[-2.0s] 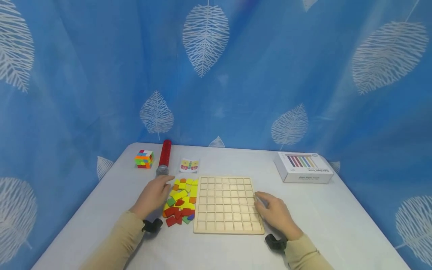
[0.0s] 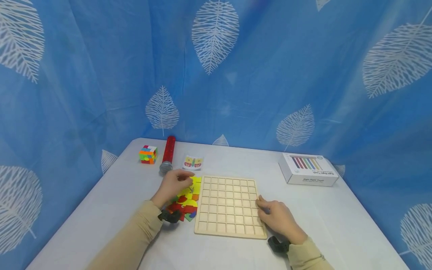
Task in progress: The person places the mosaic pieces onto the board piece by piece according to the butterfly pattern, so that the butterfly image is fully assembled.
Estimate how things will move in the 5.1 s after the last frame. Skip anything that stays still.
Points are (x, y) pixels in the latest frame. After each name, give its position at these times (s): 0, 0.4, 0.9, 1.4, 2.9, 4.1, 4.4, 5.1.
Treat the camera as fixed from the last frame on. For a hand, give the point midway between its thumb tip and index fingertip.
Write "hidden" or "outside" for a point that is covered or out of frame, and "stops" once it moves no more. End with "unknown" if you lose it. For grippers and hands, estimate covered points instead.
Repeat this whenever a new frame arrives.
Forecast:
yellow mosaic tile: (192, 180) (208, 183) stops
yellow mosaic tile: hidden hidden hidden hidden (193, 186) (204, 182) (215, 184) (215, 187)
left hand: (194, 179) (208, 182) (209, 184) (209, 186) (198, 185) (207, 181) (215, 182) (216, 185)

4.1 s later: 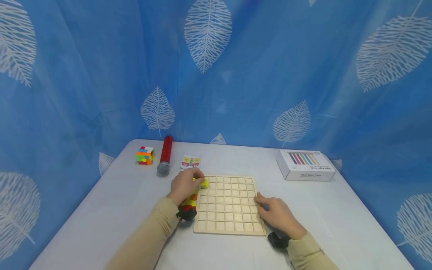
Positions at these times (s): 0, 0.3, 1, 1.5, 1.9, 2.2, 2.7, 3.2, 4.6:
yellow mosaic tile: (202, 181) (212, 183) stops
yellow mosaic tile: (197, 178) (197, 178) (197, 178) (197, 178) (197, 178) (195, 178) (196, 177) (211, 181) (221, 186)
left hand: (205, 180) (213, 181) (214, 184) (188, 169) (196, 177) (200, 180) (200, 178) (212, 184) (222, 193)

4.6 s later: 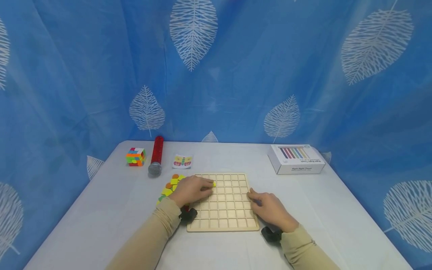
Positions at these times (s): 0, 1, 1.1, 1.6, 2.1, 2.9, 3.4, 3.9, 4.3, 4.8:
round orange mosaic piece: (175, 176) hidden hidden (176, 176) (175, 175) (178, 176) (208, 177) (220, 183) stops
left hand: (214, 190) (192, 175) (183, 173) (177, 176) (179, 177) (180, 174) (209, 177) (222, 182) stops

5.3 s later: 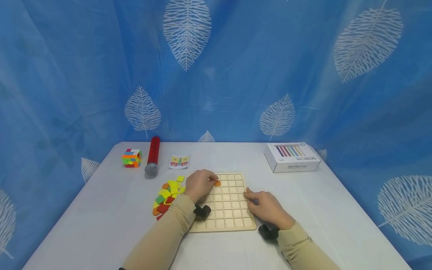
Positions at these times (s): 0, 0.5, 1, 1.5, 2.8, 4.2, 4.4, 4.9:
yellow mosaic tile: (182, 202) (182, 202) (182, 202) (182, 202) (181, 202) (198, 188) (209, 184) (225, 180)
left hand: (218, 182) (203, 171) (177, 177) (177, 189) (180, 203) (201, 187) (211, 184) (225, 181)

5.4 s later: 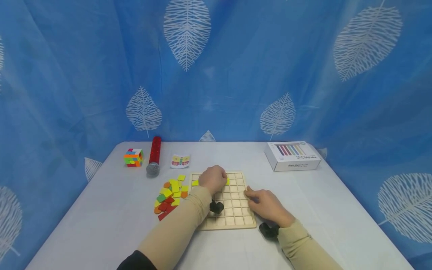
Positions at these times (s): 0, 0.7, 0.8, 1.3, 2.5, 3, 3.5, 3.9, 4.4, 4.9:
yellow mosaic tile: (182, 177) (182, 177) (182, 177) hidden (181, 177) (183, 178) (209, 173) (232, 179) stops
left hand: (226, 181) (224, 183) (223, 182) (193, 171) (184, 179) (185, 176) (211, 172) (232, 176) (235, 180) (219, 172)

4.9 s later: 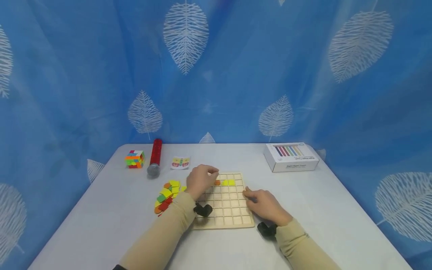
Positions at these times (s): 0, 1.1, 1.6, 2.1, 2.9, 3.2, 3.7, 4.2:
yellow mosaic tile: (157, 204) (157, 204) (157, 204) (157, 199) (156, 198) (157, 196) (176, 187) (218, 178)
left hand: (217, 173) (161, 196) (156, 198) (157, 202) (156, 202) (158, 195) (179, 186) (221, 177)

